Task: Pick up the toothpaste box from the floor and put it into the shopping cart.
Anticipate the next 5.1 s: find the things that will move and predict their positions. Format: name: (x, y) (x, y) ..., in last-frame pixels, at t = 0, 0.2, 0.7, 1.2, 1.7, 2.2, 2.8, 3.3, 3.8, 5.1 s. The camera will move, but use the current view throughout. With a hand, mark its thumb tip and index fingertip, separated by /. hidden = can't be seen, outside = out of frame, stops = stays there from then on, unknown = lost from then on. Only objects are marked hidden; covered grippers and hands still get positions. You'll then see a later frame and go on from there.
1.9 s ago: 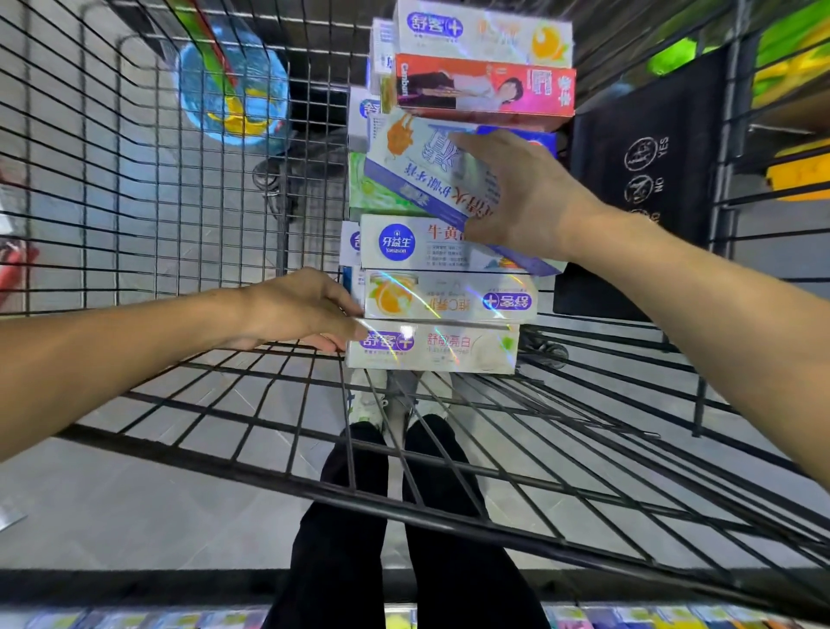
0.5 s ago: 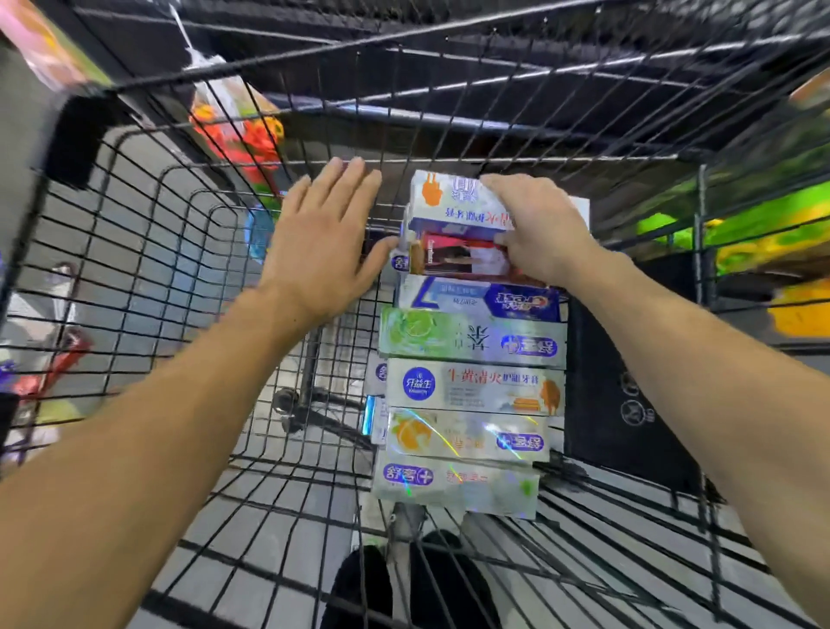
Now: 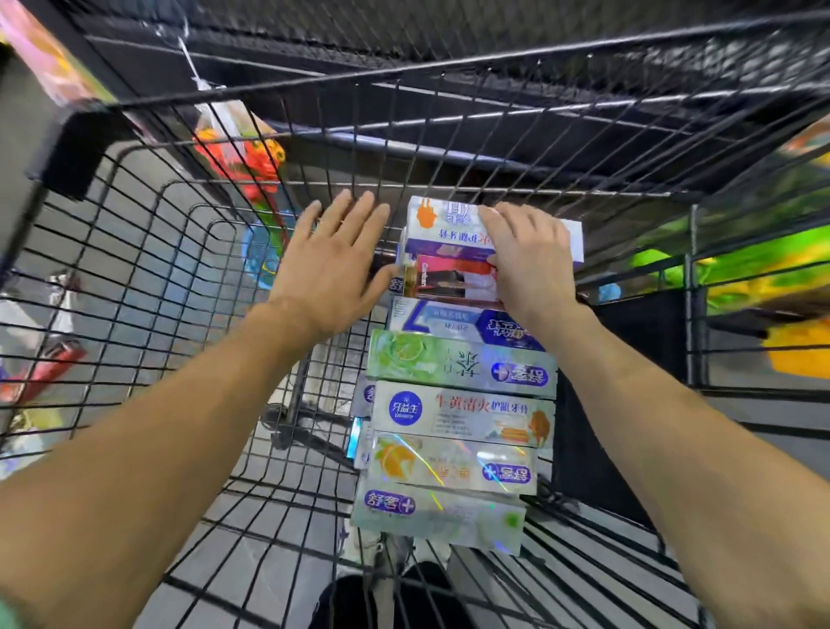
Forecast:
blue and white Crest toothpaste box: hidden hidden outside outside outside outside (8, 481) outside outside hidden
green and white SP-3 toothpaste box: hidden hidden (27, 450) (27, 450) (27, 450) (27, 450) (26, 451) (30, 448) outside hidden
left hand: (395, 262)/(378, 201) (398, 265)/(375, 195) outside unknown
right hand: (496, 270)/(492, 213) (479, 262)/(496, 212) outside unknown

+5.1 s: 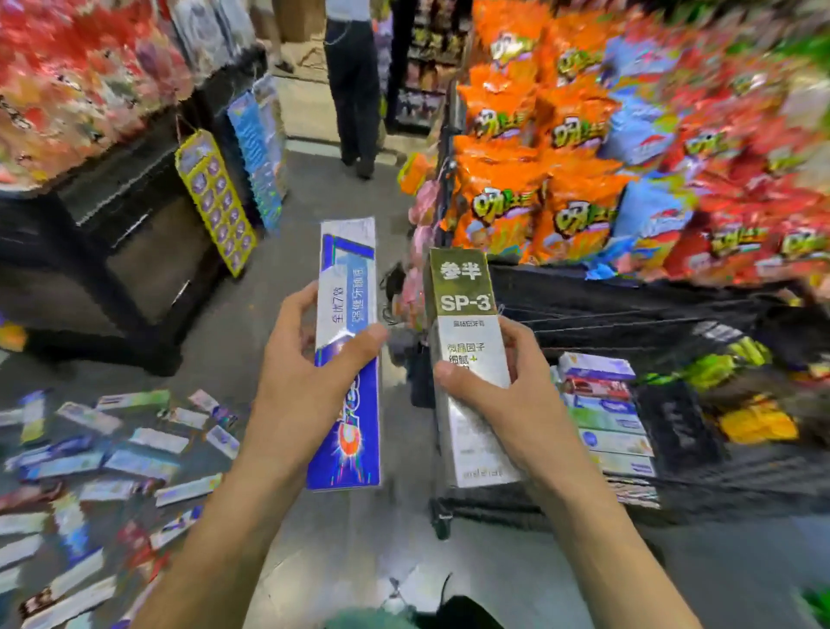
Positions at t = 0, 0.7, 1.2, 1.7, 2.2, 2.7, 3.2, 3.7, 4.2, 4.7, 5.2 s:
blue and white Crest toothpaste box: (346, 353) (774, 367) (694, 345) (595, 372) (585, 385) (607, 406) (599, 403) (629, 397) stops
green and white SP-3 toothpaste box: (472, 366) outside (737, 367) (615, 382) (595, 383) (602, 382) stops
left hand: (382, 329)/(345, 285) (796, 354)/(748, 330) (713, 339)/(673, 323) (596, 372)/(591, 369) (595, 384)/(586, 374) (603, 418)/(599, 395) (605, 413)/(608, 391) (635, 396)/(645, 375) outside outside outside
right hand: (437, 372)/(473, 316) outside (726, 372)/(728, 354) (625, 404)/(621, 379) (613, 396)/(606, 374) (638, 384)/(636, 374) (661, 388)/(656, 380) (690, 385)/(686, 375) outside outside outside

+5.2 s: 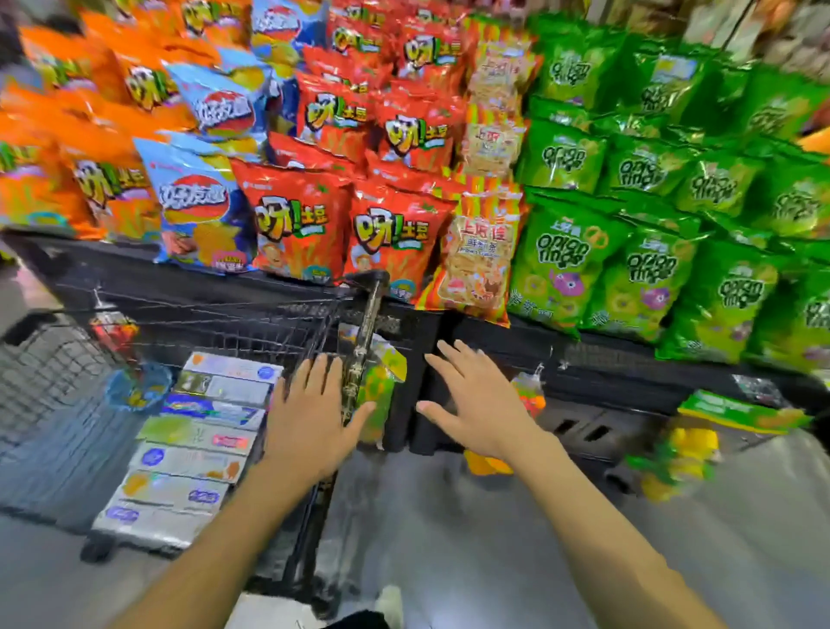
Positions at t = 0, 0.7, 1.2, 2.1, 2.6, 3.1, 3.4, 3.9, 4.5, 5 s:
black wire shopping cart: (182, 434) (182, 434) (188, 422) (63, 464) outside outside outside outside outside (18, 455)
left hand: (369, 402)/(331, 369) (337, 389)/(254, 409) (294, 397)/(215, 433) (96, 478)/outside outside outside outside outside outside outside
right hand: (420, 399)/(430, 351) (349, 349)/(317, 327) (322, 347)/(284, 336) (171, 402)/(155, 379) (42, 402)/(44, 374) outside outside outside outside outside

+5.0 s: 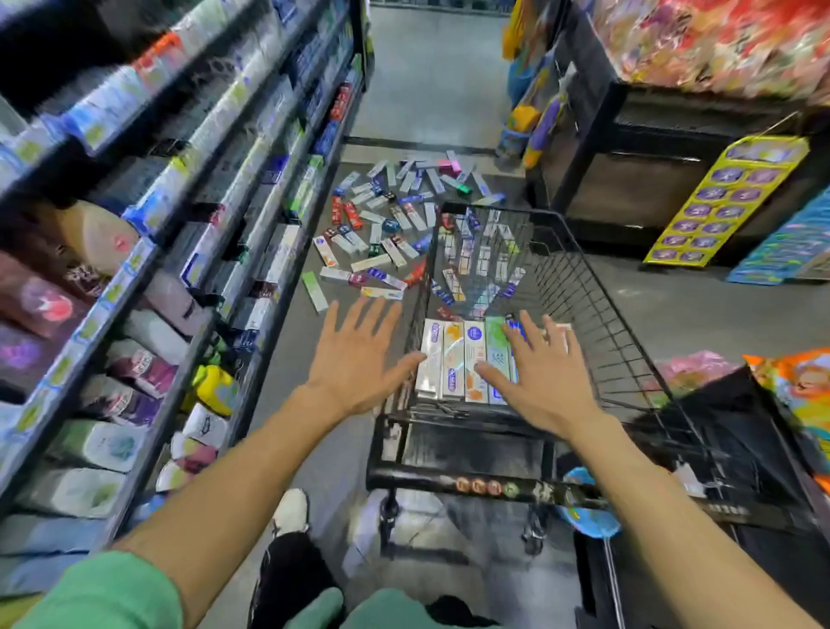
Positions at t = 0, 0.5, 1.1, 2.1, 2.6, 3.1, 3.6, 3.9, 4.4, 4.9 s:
green and white tea toothpaste box: (315, 292) (315, 292) (315, 292) (315, 292) (315, 292) (315, 290) (315, 281) (317, 237) (363, 87) (487, 149)
white toothpaste box with orange fruit print: (381, 293) (381, 293) (381, 293) (381, 293) (381, 293) (379, 294) (365, 280) (357, 241) (402, 121) (505, 209)
left hand: (420, 351)/(396, 299) (249, 217)/(252, 196) (309, 126)/(309, 126) (335, 235)/(329, 227) (342, 281)/(338, 273) (322, 286)/(309, 293) (321, 284)/(312, 287) (324, 244)/(316, 239) (383, 107)/(384, 106) (504, 155)/(505, 191)
right hand: (480, 362)/(505, 323) (329, 234)/(376, 221) (353, 134)/(391, 140) (357, 241)/(371, 239) (366, 291)/(378, 286) (373, 298)/(380, 288) (357, 276)/(367, 275) (348, 239)/(358, 237) (389, 109)/(413, 118) (503, 187)/(532, 208)

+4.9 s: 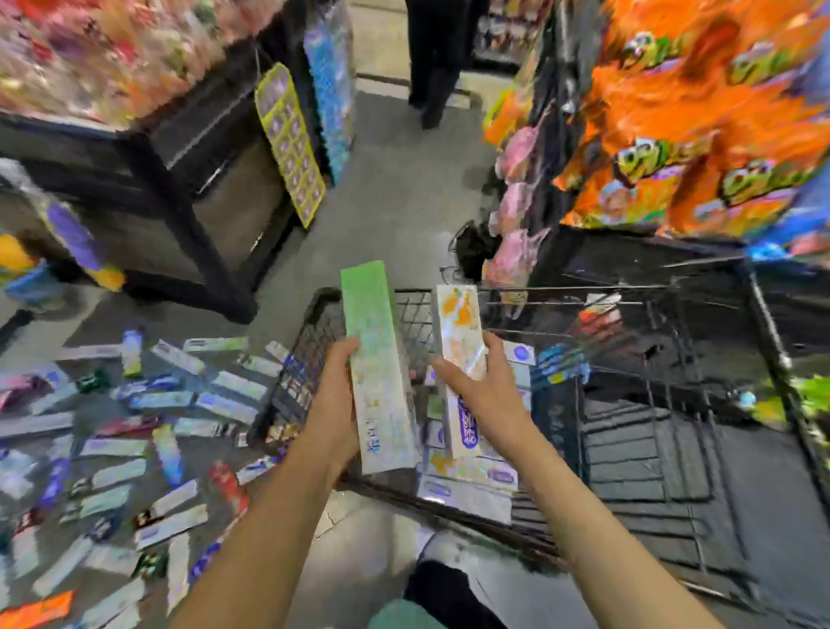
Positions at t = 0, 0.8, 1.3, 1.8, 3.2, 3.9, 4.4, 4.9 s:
green and white tea toothpaste box: (379, 366) (436, 331) (380, 348) (380, 348) (366, 345) stops
white toothpaste box with orange fruit print: (462, 370) (500, 378) (428, 358) (415, 377) (369, 368) (361, 365) stops
left hand: (365, 340)/(398, 356) (434, 359)/(417, 333) (386, 362)/(399, 337) (368, 375)/(389, 346) (325, 330)/(315, 303) (268, 335)/(255, 318) (113, 413)/(109, 399) (223, 455)/(218, 439)
right hand: (433, 362)/(460, 333) (482, 369)/(505, 356) (418, 365)/(428, 349) (406, 387)/(420, 369) (372, 381)/(367, 362) (316, 325)/(336, 311) (116, 398)/(162, 364) (259, 458)/(276, 430)

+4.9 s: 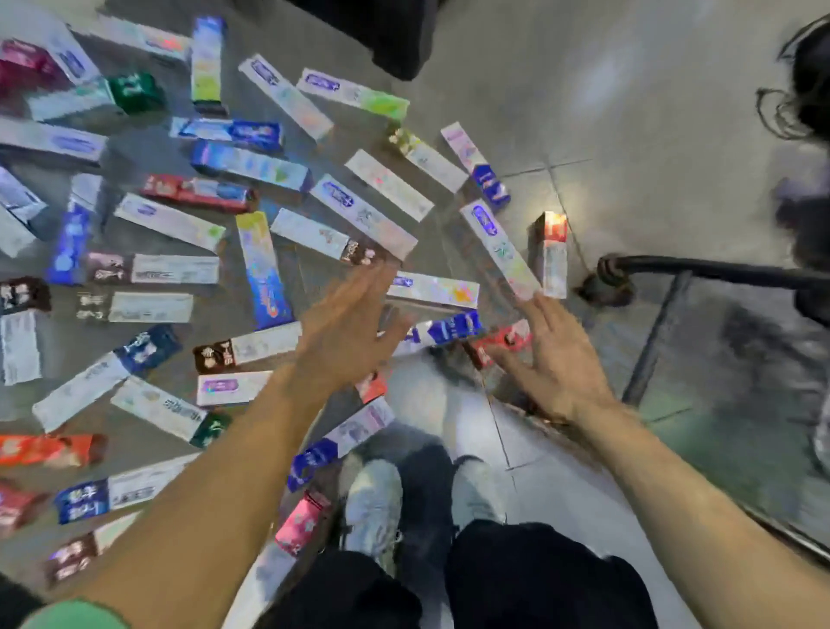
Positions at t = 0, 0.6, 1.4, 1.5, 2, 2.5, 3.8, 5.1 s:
blue and white Crest toothpaste box: (432, 333) (436, 338) (440, 320) (438, 313) (389, 245) hidden hidden outside
red toothpaste box with person picture: (508, 341) (510, 342) (512, 340) (509, 330) (512, 268) hidden outside outside
left hand: (411, 316)/(392, 275) (434, 340)/(427, 299) (448, 324)/(430, 305) (448, 315)/(427, 299) (412, 245)/(377, 216) unknown
right hand: (489, 349)/(515, 296) (496, 340)/(507, 306) (507, 358)/(504, 329) (502, 350)/(506, 323) (498, 239)/(517, 240) unknown

